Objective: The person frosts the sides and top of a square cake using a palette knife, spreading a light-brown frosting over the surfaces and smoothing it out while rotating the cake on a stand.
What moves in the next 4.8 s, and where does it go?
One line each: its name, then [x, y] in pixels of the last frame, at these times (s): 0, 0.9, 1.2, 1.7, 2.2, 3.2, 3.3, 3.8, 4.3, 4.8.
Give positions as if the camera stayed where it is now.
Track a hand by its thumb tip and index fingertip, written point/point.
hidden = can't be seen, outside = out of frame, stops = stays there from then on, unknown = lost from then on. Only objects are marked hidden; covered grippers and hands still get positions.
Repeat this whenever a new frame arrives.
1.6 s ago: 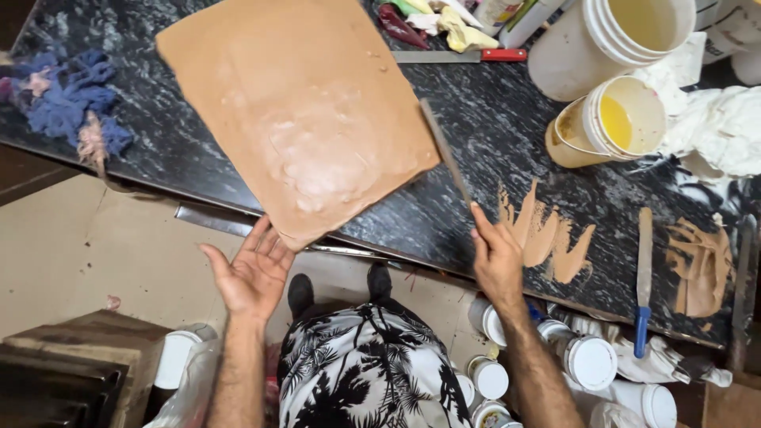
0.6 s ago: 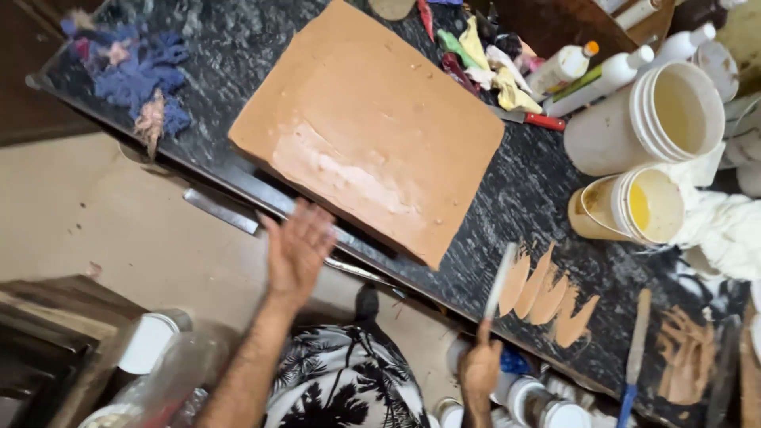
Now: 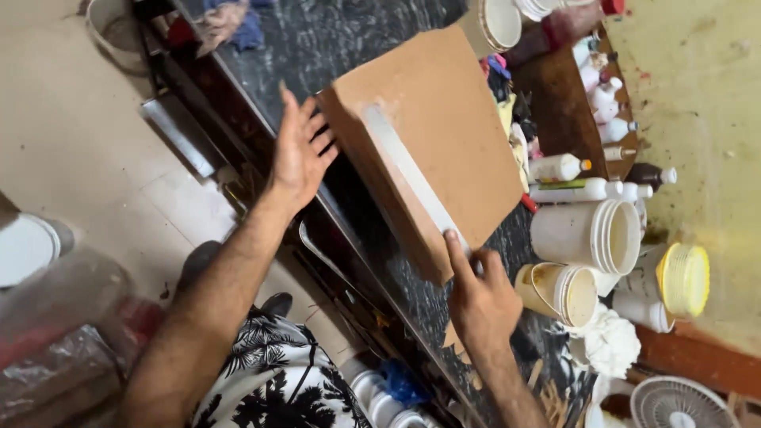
square cake with light-brown frosting: [422, 149] [391, 122] [402, 131] [423, 134] [439, 155] [370, 119] [380, 119] [433, 151] [431, 156] [382, 134]
long black-handled palette knife: [438, 214] [451, 307] [475, 337] [527, 294] [433, 232] [457, 323] [454, 322] [486, 239] [455, 267] [514, 310]
left hand: [278, 96]/[309, 99] [310, 144]/[326, 146] [369, 216]/[388, 236] [285, 180]/[333, 183] [274, 122]/[318, 125] [341, 202]/[382, 230] [335, 188]/[378, 214] [306, 113]/[339, 126] [304, 94]/[340, 109] [341, 185]/[370, 196]
right hand: [468, 265]/[451, 230] [481, 352]/[476, 327] [458, 373]/[474, 350] [512, 326]/[529, 301] [470, 274]/[446, 245] [443, 363]/[455, 338] [443, 352]/[453, 333] [510, 300]/[502, 267] [497, 304]/[471, 277] [505, 352]/[515, 330]

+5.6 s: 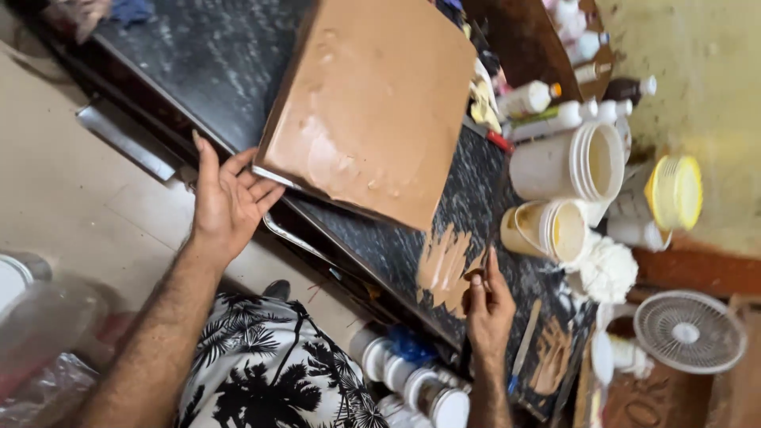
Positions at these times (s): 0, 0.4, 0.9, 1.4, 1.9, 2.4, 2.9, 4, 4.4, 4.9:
square cake with light-brown frosting: [369, 105] [393, 123] [359, 102] [307, 94] stops
long black-handled palette knife: [489, 244] [374, 184] [360, 258] [527, 326] [458, 290] [440, 302] [446, 289] [470, 334] [455, 333] [418, 307]
blue-handled palette knife: [523, 347] [523, 347] [523, 347] [523, 347] [543, 379] [548, 394] [431, 316] [506, 377] [438, 340] [502, 373]
left hand: [197, 142]/[260, 150] [180, 91]/[243, 101] [128, 80]/[185, 85] [410, 376]/[401, 366] [397, 362]/[394, 362] [378, 353]/[371, 360] [373, 334]/[359, 341] [426, 351]/[414, 364] [407, 342]/[390, 353] unknown
right hand: [475, 278]/[491, 250] [419, 227]/[388, 196] [404, 300]/[381, 268] [490, 350]/[502, 340] [523, 424]/[552, 419] [536, 420]/[545, 415] [413, 362]/[428, 352] [480, 406]/[499, 392] [429, 401]/[439, 379] [488, 418]/[498, 404]

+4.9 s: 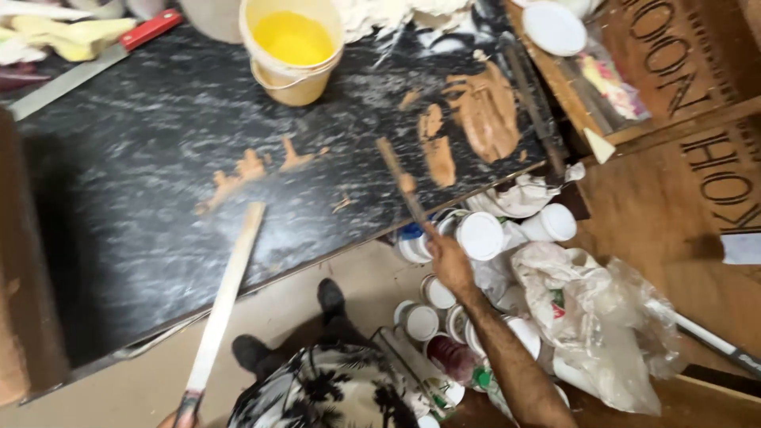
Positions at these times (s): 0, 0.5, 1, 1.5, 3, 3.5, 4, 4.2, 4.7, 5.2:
long black-handled palette knife: [274, 268] [236, 285] [221, 265] [186, 286] [294, 209] [558, 130] [601, 113] [623, 109] hidden hidden
blue-handled palette knife: [410, 199] [456, 196] [383, 191] [297, 181] [434, 186] [425, 168] stops
right hand: [433, 243]/[430, 224] [474, 228]/[470, 219] [402, 229]/[402, 225] [312, 232]/[316, 208] [434, 214]/[446, 212] [548, 182]/[545, 180] [618, 140]/[627, 131] [620, 166]/[633, 153] [404, 206]/[396, 192] [236, 227]/[224, 206]

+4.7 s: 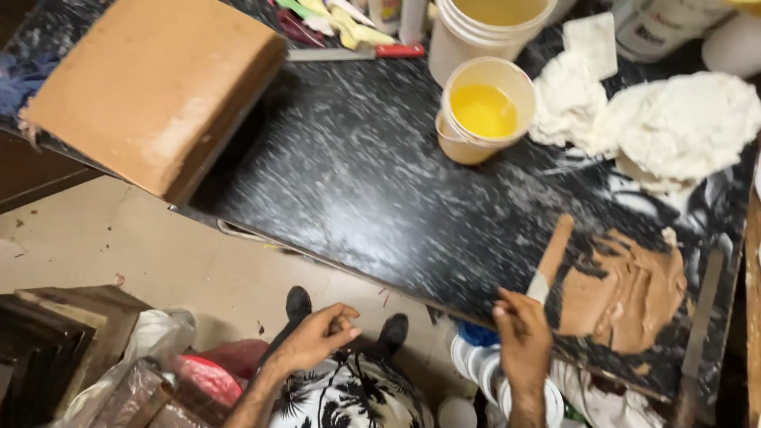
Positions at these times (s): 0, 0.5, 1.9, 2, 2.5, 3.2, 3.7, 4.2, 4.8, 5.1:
square cake with light-brown frosting: [155, 89] [155, 89] [149, 85] [144, 78] [140, 47] [201, 64] [198, 61] [197, 79] [179, 52] [178, 42]
small dark flat scraper: hidden hidden outside [324, 30] [330, 139] [315, 56] [285, 101] [252, 193] [410, 212] [349, 125]
left hand: [356, 332]/[355, 317] [216, 250]/[220, 245] [162, 223]/[169, 192] [164, 229]/[171, 194] [153, 209]/[159, 179] [131, 205]/[141, 180] [142, 208]/[149, 179] [151, 209]/[157, 179] [162, 219]/[181, 198] [154, 196]/[182, 174]
right hand: [499, 311]/[502, 294] [370, 221]/[376, 202] outside [330, 35]/[332, 18] [328, 151]/[335, 145] [323, 72]/[323, 57] [299, 124]/[293, 104] [273, 213]/[263, 193] [410, 222]/[411, 208] [351, 141]/[357, 128]

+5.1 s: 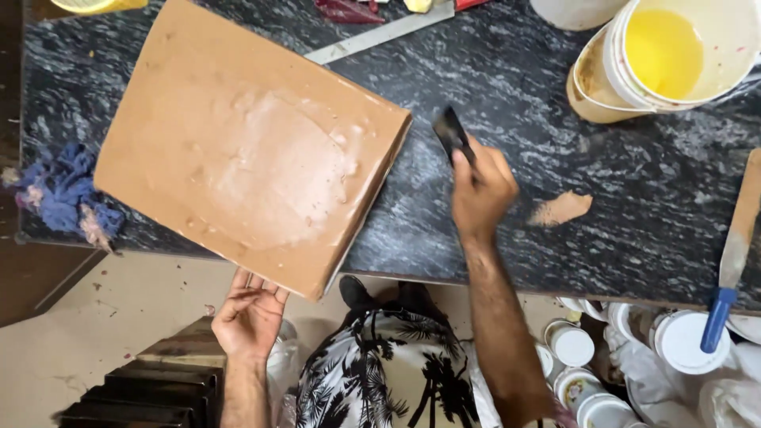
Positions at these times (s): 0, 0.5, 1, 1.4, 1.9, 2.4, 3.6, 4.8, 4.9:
square cake with light-brown frosting: [250, 149] [247, 143] [246, 146] [236, 143] [221, 134] [235, 138] [212, 142] stops
small dark flat scraper: [452, 134] [408, 100] [378, 200] [411, 271] [454, 183] [374, 81] [465, 195] [423, 247] [481, 211]
left hand: [247, 296]/[254, 248] [259, 289]/[261, 238] [276, 287]/[268, 234] [291, 278]/[279, 240] [216, 290]/[230, 256] [196, 285]/[196, 238] [272, 292]/[276, 257] [257, 280]/[237, 230] [268, 279]/[242, 229]
right hand: [460, 155]/[467, 137] [422, 116]/[418, 97] [398, 224]/[389, 205] [417, 290]/[407, 280] [460, 197]/[467, 188] [384, 96]/[379, 77] [469, 212]/[466, 198] [442, 274]/[431, 262] [504, 247]/[500, 224]

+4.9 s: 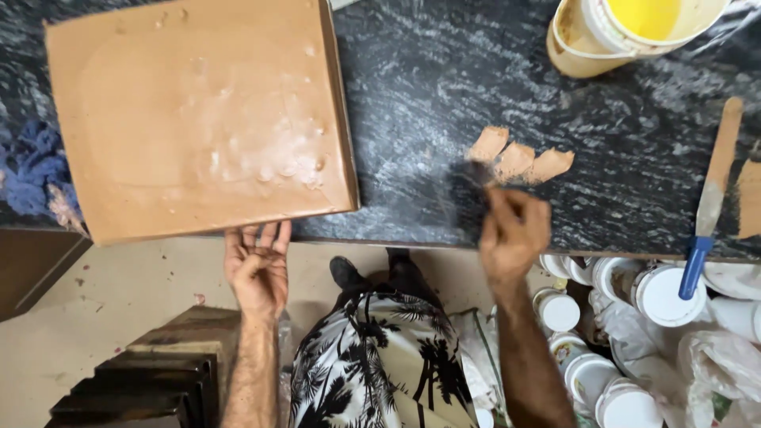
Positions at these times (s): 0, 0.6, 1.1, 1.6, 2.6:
square cake with light-brown frosting: [200, 117] [241, 118] [272, 111] [270, 110] [347, 115]
blue-handled palette knife: [711, 200] [711, 200] outside outside [653, 215]
small dark flat scraper: [476, 178] [503, 15] [503, 15] [503, 15] hidden
left hand: [267, 252]/[239, 204] [271, 218]/[247, 202] [279, 129]/[256, 112] [285, 140]/[260, 126] [340, 149]/[314, 136]
right hand: [498, 212]/[495, 190] [563, 145]/[575, 138] [690, 245]/[711, 224] [702, 237]/[724, 221] [669, 230]/[674, 215]

